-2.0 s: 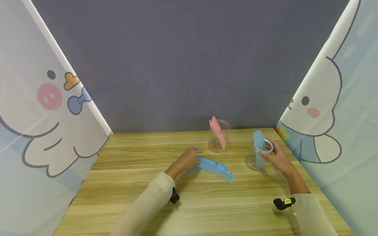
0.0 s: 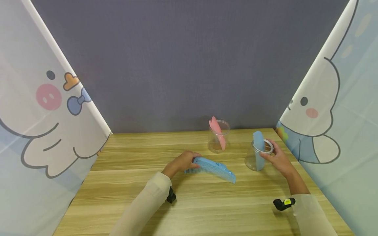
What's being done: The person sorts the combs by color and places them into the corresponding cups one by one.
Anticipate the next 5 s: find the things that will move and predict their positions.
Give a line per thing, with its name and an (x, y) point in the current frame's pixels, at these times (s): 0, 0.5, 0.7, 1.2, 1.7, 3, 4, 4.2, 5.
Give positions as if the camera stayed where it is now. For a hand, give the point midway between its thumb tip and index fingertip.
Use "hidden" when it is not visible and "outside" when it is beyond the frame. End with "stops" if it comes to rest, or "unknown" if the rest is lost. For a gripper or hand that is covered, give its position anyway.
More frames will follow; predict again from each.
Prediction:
light blue comb: (216, 168) (216, 167) (217, 166) (219, 162) (225, 153) (242, 139) (250, 134) (252, 133) (262, 148)
left hand: (201, 165) (202, 166) (203, 164) (204, 158) (208, 150) (228, 136) (241, 124) (241, 124) (242, 137)

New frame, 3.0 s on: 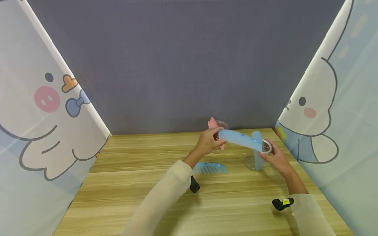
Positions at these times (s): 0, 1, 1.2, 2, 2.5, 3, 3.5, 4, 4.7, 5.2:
light blue comb: (241, 139) (249, 134) (250, 133) (261, 148) stops
light blue comb: (206, 167) (206, 167) (206, 167) (206, 167) (206, 167) (206, 167) (206, 167) (206, 168) (210, 169) (214, 168)
left hand: (227, 136) (239, 125) (240, 124) (241, 137) (229, 148) (216, 158) (198, 167) (191, 174) (191, 170) (192, 169)

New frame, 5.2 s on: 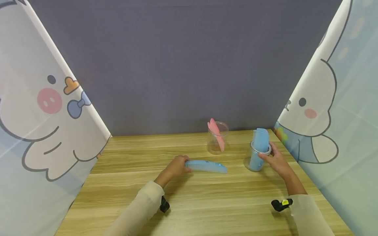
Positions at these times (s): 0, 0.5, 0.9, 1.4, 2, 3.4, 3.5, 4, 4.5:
light blue comb: (206, 165) (206, 161) (210, 155) (216, 149) (227, 141) (243, 136) (244, 135) (246, 133) (255, 131)
left hand: (191, 170) (194, 163) (197, 157) (202, 151) (213, 143) (234, 131) (235, 130) (238, 124) (246, 122)

